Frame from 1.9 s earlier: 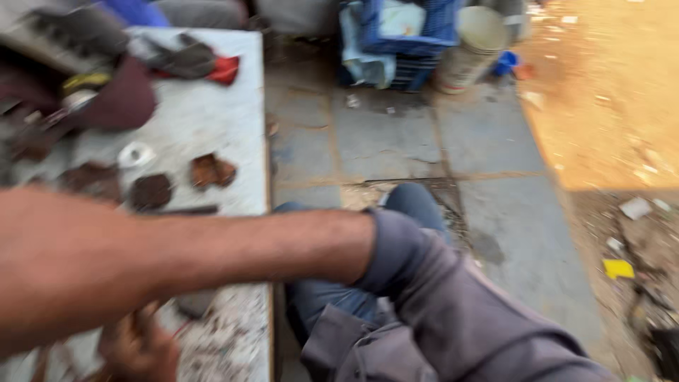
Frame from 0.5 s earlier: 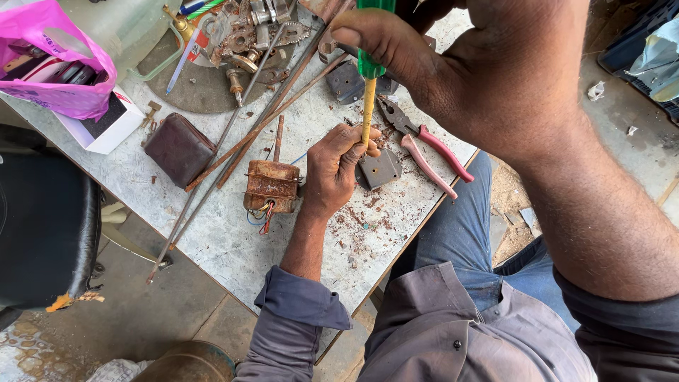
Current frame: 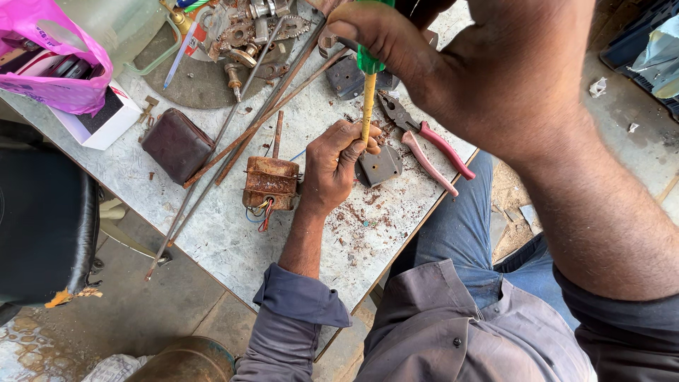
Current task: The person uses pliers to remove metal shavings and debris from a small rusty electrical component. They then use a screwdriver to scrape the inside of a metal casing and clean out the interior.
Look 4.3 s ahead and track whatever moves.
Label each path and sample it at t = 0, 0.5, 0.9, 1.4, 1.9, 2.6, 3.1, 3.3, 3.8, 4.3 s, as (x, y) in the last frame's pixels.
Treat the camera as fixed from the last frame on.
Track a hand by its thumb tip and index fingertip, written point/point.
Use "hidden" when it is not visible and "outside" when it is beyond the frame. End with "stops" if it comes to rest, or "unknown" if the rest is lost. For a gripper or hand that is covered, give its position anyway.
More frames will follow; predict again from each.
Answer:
green-handled screwdriver with yellow shaft: (370, 74) (317, 45) hidden hidden hidden (326, 93) (348, 106) (394, 108) hidden hidden
grey square metal casing: (380, 166) hidden hidden hidden hidden (380, 154) (388, 151) stops
left hand: (364, 136)/(377, 127) (353, 140)/(355, 152) (351, 135)/(355, 142) (345, 110)/(354, 105) (360, 140)/(363, 140) (349, 121)/(360, 131) (363, 131)/(377, 135) (380, 138)/(387, 138) (387, 177)/(365, 136) (390, 166)/(366, 142)
right hand: (392, 44)/(391, 4) (315, 35)/(305, 2) outside outside outside (386, 168)/(372, 133) (396, 137)/(381, 86) (428, 124)/(451, 31) (300, 107)/(304, 36) outside

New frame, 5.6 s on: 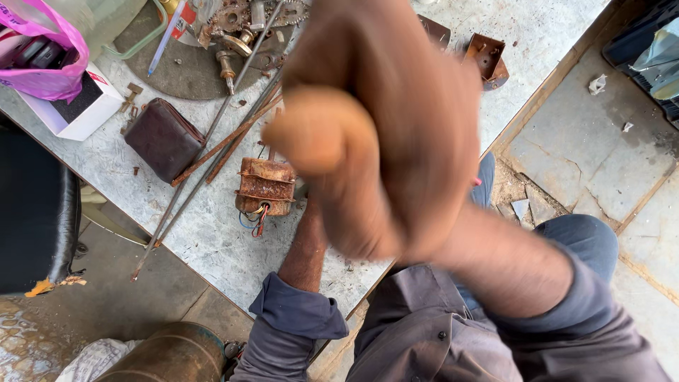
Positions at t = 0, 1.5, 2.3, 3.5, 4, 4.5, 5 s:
green-handled screwdriver with yellow shaft: hidden (363, 106) (357, 81) (461, 53) (420, 128) (429, 121) (429, 121)
left hand: (390, 185)/(370, 138) (387, 194)/(366, 156) (391, 198)/(367, 155) (378, 171)/(370, 157) (372, 156)/(364, 156) (338, 149)/(343, 128) (425, 183)/(429, 166)
right hand: (272, 188)/(285, 151) (433, 28)/(355, 78) (341, 119)/(366, 74) (485, 73)/(456, 73) (411, 137)/(404, 116) (421, 165)/(417, 147) unknown

